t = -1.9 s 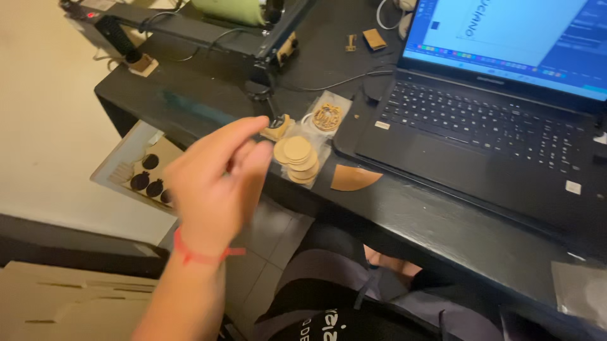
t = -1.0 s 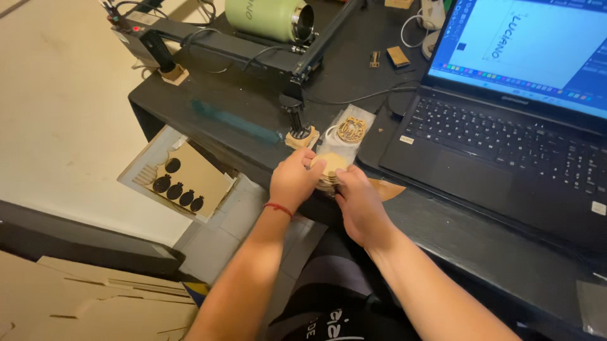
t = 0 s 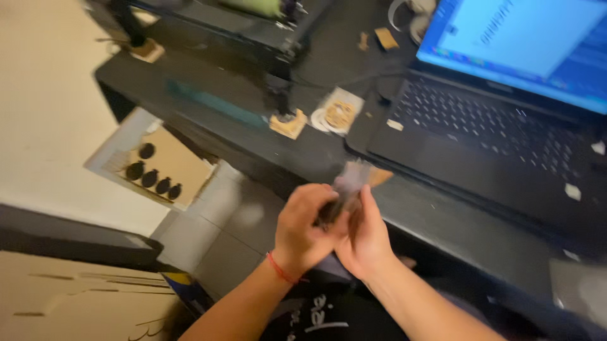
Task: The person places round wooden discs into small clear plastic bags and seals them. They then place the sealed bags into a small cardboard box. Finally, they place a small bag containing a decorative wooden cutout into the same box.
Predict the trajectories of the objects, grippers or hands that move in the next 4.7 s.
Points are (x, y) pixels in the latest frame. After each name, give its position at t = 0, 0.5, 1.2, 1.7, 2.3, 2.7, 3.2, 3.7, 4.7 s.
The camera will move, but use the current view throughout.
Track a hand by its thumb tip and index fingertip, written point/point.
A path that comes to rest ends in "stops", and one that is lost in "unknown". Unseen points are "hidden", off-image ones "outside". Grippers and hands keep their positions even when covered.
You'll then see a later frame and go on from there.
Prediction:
stack of bagged wooden discs: (340, 201) (407, 272) (432, 238) (458, 212) (461, 217) (462, 219) (463, 215) (452, 216) (336, 164)
left hand: (343, 211)/(337, 196) outside/(413, 282) (446, 270)/(424, 210) (467, 224)/(465, 171) (453, 230)/(466, 172) (455, 229)/(471, 170) (451, 231)/(459, 168) (443, 232)/(451, 168) (330, 168)/(317, 155)
right hand: (364, 187)/(342, 177) (395, 242)/(379, 246) (456, 256)/(468, 223) (463, 234)/(490, 199) (465, 237)/(497, 202) (472, 236)/(506, 197) (466, 241)/(519, 198) (456, 237)/(513, 192) (341, 169)/(366, 138)

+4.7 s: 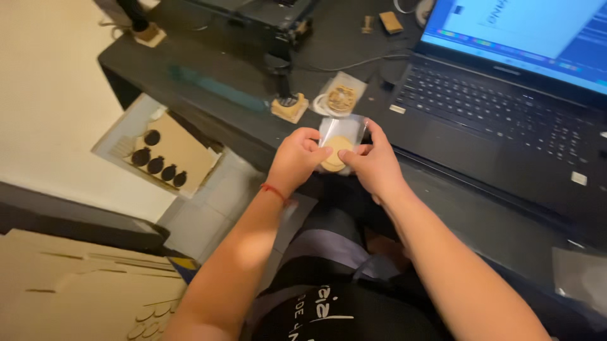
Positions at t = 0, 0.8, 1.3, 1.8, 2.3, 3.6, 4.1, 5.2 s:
wooden disc in clear bag: hidden (373, 150) (456, 214) (478, 235) (471, 219) (479, 218) stops
wooden disc in clear bag: hidden hidden (346, 154) (346, 154) (346, 154) (323, 133) (455, 239) (495, 262)
left hand: (332, 152)/(320, 140) (368, 154)/(354, 108) (450, 224)/(465, 204) (478, 231)/(471, 226) (468, 214)/(466, 190) (325, 140)/(308, 108) (456, 226)/(454, 223) (483, 248)/(495, 240)
right hand: (343, 154)/(368, 123) (378, 163)/(415, 123) (452, 228)/(531, 183) (491, 242)/(498, 240) (481, 231)/(503, 204) (457, 254)/(455, 238) (474, 238)/(474, 231) (531, 266)/(596, 237)

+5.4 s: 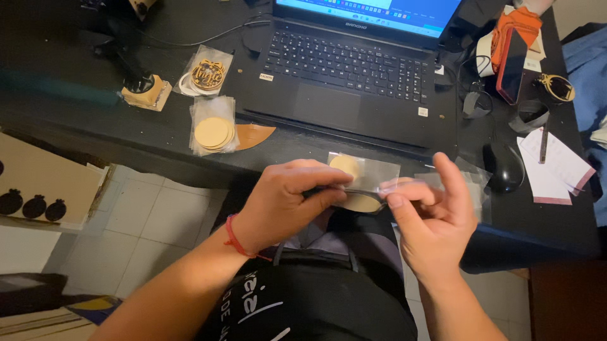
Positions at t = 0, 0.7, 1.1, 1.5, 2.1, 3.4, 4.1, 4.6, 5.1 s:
wooden disc in clear bag: (361, 198) (362, 197) (364, 192) (357, 165) (347, 171) (352, 168) stops
wooden disc in clear bag: (211, 131) (211, 131) (211, 131) (211, 131) (211, 131) (211, 131) (211, 131) (201, 127) (191, 124)
left hand: (345, 193)/(350, 178) (353, 204)/(352, 199) (347, 189)/(342, 191) (352, 155)/(355, 153) (339, 163)/(337, 146) (346, 187)/(347, 171) (342, 185)/(343, 171) (257, 134)/(232, 113) (184, 126)/(177, 107)
right hand: (391, 198)/(441, 155) (378, 202)/(389, 178) (375, 197)/(379, 195) (374, 164)/(378, 178) (357, 170)/(362, 183) (379, 165)/(371, 152) (376, 171)/(371, 154) (380, 173)/(379, 149) (385, 171)/(385, 147)

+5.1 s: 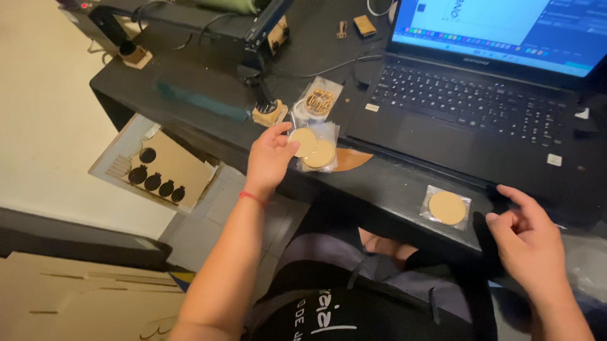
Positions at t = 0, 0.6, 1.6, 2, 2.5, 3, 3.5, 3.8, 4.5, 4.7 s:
wooden disc in clear bag: (303, 142) (440, 231) (461, 246) (472, 242) (468, 261) (449, 225) (451, 205) stops
wooden disc in clear bag: hidden (324, 152) (324, 152) (324, 152) (324, 152) (324, 152) (324, 152) (324, 152) (319, 152) (306, 147)
left hand: (295, 143)/(292, 126) (424, 225)/(424, 181) (449, 237)/(462, 233) (451, 240)/(464, 225) (457, 262)/(458, 261) (438, 219)/(432, 217) (439, 199)/(438, 184) (440, 197)/(438, 182) (314, 151)/(295, 130) (298, 144)/(290, 126)
right hand: (493, 217)/(496, 191) (456, 234)/(454, 231) (476, 252)/(472, 249) (496, 254)/(494, 248) (467, 269)/(475, 267) (467, 235)/(481, 210) (470, 214)/(491, 179) (468, 211)/(478, 189) (499, 224)/(493, 213) (502, 227)/(496, 215)

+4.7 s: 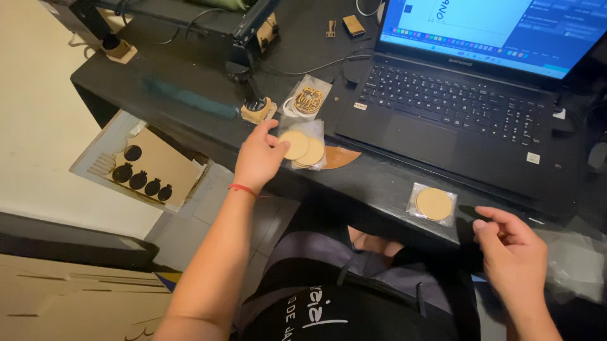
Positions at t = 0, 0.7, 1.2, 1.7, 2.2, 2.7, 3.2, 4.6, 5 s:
wooden disc in clear bag: (293, 145) (435, 232) (445, 235) (453, 234) (457, 232) (455, 237) (442, 217) (435, 199) (436, 199)
left hand: (284, 142)/(276, 124) (418, 230)/(425, 193) (431, 230)/(438, 218) (437, 226)/(445, 218) (446, 226)/(442, 218) (446, 227)/(438, 228) (437, 197)/(429, 201) (429, 186)/(408, 192) (429, 182)/(404, 189)
right hand: (481, 223)/(476, 212) (458, 231)/(514, 184) (464, 249)/(484, 224) (479, 246)/(482, 229) (484, 244)/(501, 219) (479, 243)/(514, 205) (467, 215)/(468, 226) (450, 196)/(462, 193) (458, 194)/(457, 190)

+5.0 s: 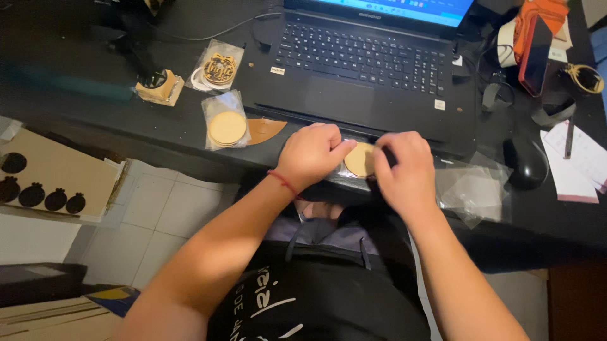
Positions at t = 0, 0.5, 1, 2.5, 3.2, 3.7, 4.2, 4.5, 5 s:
wooden disc in clear bag: (228, 127) (228, 127) (205, 119) (376, 201) (380, 201) (379, 201) (379, 189) (374, 156) (365, 159)
left hand: (352, 143)/(331, 154) (199, 121)/(191, 121) (205, 122)/(186, 104) (362, 204)/(366, 180) (353, 205)/(357, 198) (361, 208)/(358, 198) (363, 183)/(359, 186) (359, 147)/(357, 131) (355, 150)/(354, 131)
right hand: (379, 151)/(378, 147) (381, 167)/(373, 154) (381, 194)/(382, 179) (396, 189)/(387, 192) (391, 211)/(427, 167) (395, 206)/(400, 197) (398, 188)/(400, 192) (390, 147)/(394, 162) (377, 151)/(384, 167)

